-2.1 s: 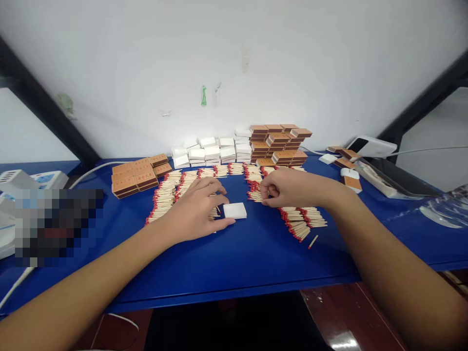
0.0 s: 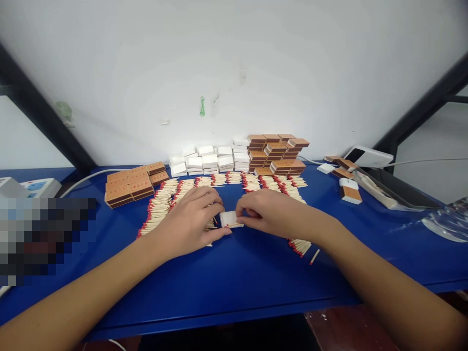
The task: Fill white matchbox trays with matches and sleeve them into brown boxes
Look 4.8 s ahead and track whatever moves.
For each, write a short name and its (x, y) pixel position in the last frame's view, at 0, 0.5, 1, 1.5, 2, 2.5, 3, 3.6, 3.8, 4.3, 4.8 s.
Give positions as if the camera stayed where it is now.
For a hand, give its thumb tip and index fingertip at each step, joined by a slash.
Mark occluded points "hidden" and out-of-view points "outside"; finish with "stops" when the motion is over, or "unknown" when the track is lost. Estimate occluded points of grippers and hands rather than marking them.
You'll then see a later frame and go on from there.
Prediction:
white matchbox tray: (231, 219) (232, 222) (233, 223) (235, 223) (236, 224) (235, 224) (235, 224) (236, 225) (235, 225) (234, 219) (236, 231)
small bunch of red-tipped matches: hidden hidden hidden (253, 207) (251, 209) (254, 209) (254, 209) (254, 209) (252, 211) (247, 212) (243, 214)
left hand: (231, 229)/(225, 217) (231, 230)/(227, 218) (231, 231)/(228, 218) (232, 232)/(227, 220) (232, 232)/(230, 218) (232, 232)/(228, 219) (231, 233)/(227, 220) (232, 232)/(228, 219) (232, 232)/(228, 220) (232, 228)/(226, 217) (234, 241)/(226, 227)
right hand: (241, 219)/(243, 223) (244, 226)/(247, 232) (240, 215)/(245, 222) (257, 209)/(260, 213) (255, 209)/(259, 213) (257, 207)/(257, 208) (257, 207)/(262, 211) (256, 210)/(261, 212) (255, 211)/(261, 215) (246, 202)/(252, 206) (251, 217)/(256, 222)

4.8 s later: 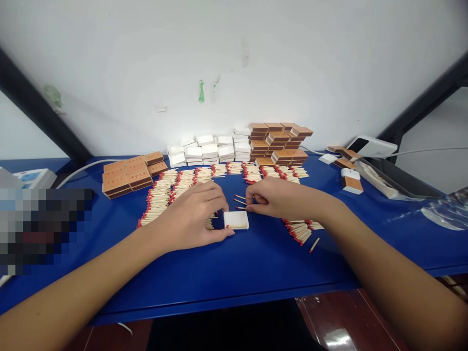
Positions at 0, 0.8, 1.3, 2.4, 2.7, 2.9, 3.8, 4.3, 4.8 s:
white matchbox tray: (236, 220) (234, 216) (232, 211) stops
small bunch of red-tipped matches: (243, 204) (240, 201) (237, 196) (232, 211) (232, 213) (232, 213) (233, 213) (233, 213) hidden
small bunch of red-tipped matches: hidden hidden hidden hidden hidden hidden (253, 197) (254, 199) (232, 206)
left hand: (234, 230)/(226, 216) (232, 225)/(224, 213) (230, 220)/(223, 208) stops
right hand: (251, 207)/(256, 211) (243, 201)/(246, 204) (240, 195)/(246, 199) (237, 209)/(237, 210) (235, 209)/(235, 212) (235, 211)/(236, 213) (256, 197)/(261, 200) (256, 201)/(264, 204) (235, 207)/(241, 209)

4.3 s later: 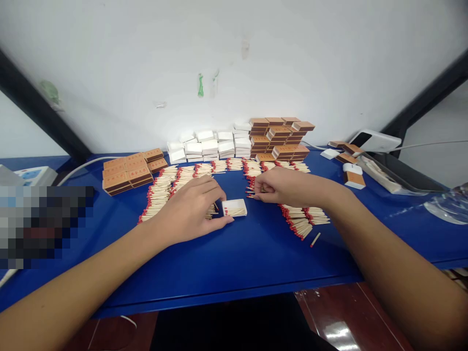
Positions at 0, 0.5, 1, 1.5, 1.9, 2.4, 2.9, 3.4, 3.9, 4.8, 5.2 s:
small bunch of red-tipped matches: (254, 196) (233, 203) (234, 209) hidden hidden hidden hidden hidden hidden hidden hidden
small bunch of red-tipped matches: hidden hidden (254, 191) (254, 194) (254, 194) (251, 196) (250, 198) (252, 198) (250, 197) (249, 197) (243, 196)
right hand: (257, 198)/(265, 201) (236, 204)/(242, 205) (257, 188)/(258, 192) (258, 191)/(259, 195) (264, 197)/(271, 201) (254, 197)/(260, 200) (258, 194)/(259, 197) (263, 195)/(265, 197) (255, 195)/(258, 198) (250, 198)/(254, 200) (242, 198)/(249, 200)

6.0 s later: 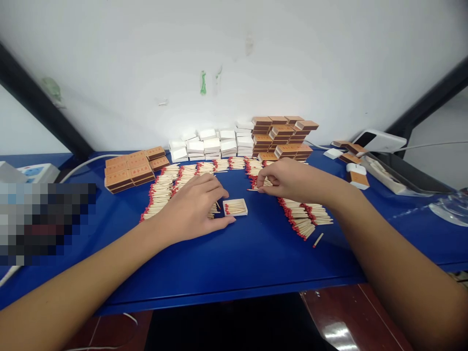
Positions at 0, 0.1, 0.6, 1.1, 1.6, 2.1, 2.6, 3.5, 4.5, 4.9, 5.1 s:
small bunch of red-tipped matches: (256, 189) (256, 189) (257, 190) (258, 192) (258, 195) (257, 196) (257, 197) (251, 196) (237, 209) hidden hidden
right hand: (260, 188)/(263, 192) (259, 190)/(262, 194) (262, 192)/(267, 194) (255, 191)/(259, 193) (258, 194)/(263, 198) (259, 192)/(260, 195) (254, 198)/(262, 198) (252, 199)/(257, 199) (249, 196)/(254, 197) (266, 194)/(269, 196) (268, 196)/(272, 199)

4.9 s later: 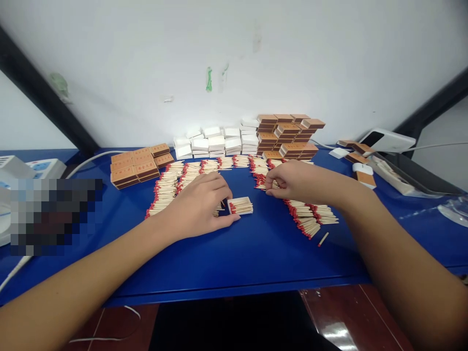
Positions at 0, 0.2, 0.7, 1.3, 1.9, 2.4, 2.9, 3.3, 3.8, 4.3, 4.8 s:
small bunch of red-tipped matches: (264, 187) (264, 189) (262, 191) (263, 192) (261, 193) (261, 193) (260, 194) (257, 193) (255, 191) (253, 194) (238, 204)
right hand: (270, 192)/(273, 195) (272, 195)/(276, 198) (266, 189)/(266, 192) (266, 188)/(266, 192) (265, 187)/(262, 190) (261, 189)/(265, 193) (265, 198)/(269, 200) (262, 197)/(266, 197) (253, 196)/(262, 192) (258, 196)/(264, 197) (243, 207)/(247, 205)

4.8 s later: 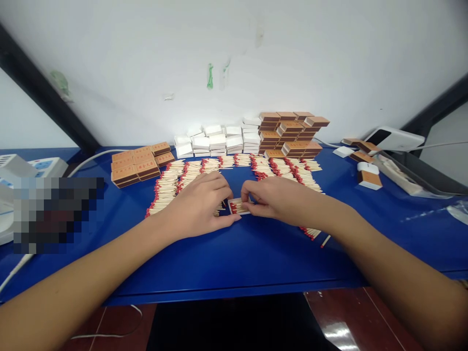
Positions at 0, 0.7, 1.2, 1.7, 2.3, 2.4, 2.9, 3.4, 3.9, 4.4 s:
right hand: (245, 206)/(248, 205) (253, 203)/(257, 203) (251, 205)/(252, 206) (247, 206)/(253, 208) (252, 188)/(261, 192) (265, 172)/(272, 178) (275, 189)/(281, 192) (269, 193)/(277, 194) (269, 192)/(276, 195) (265, 195)/(274, 196)

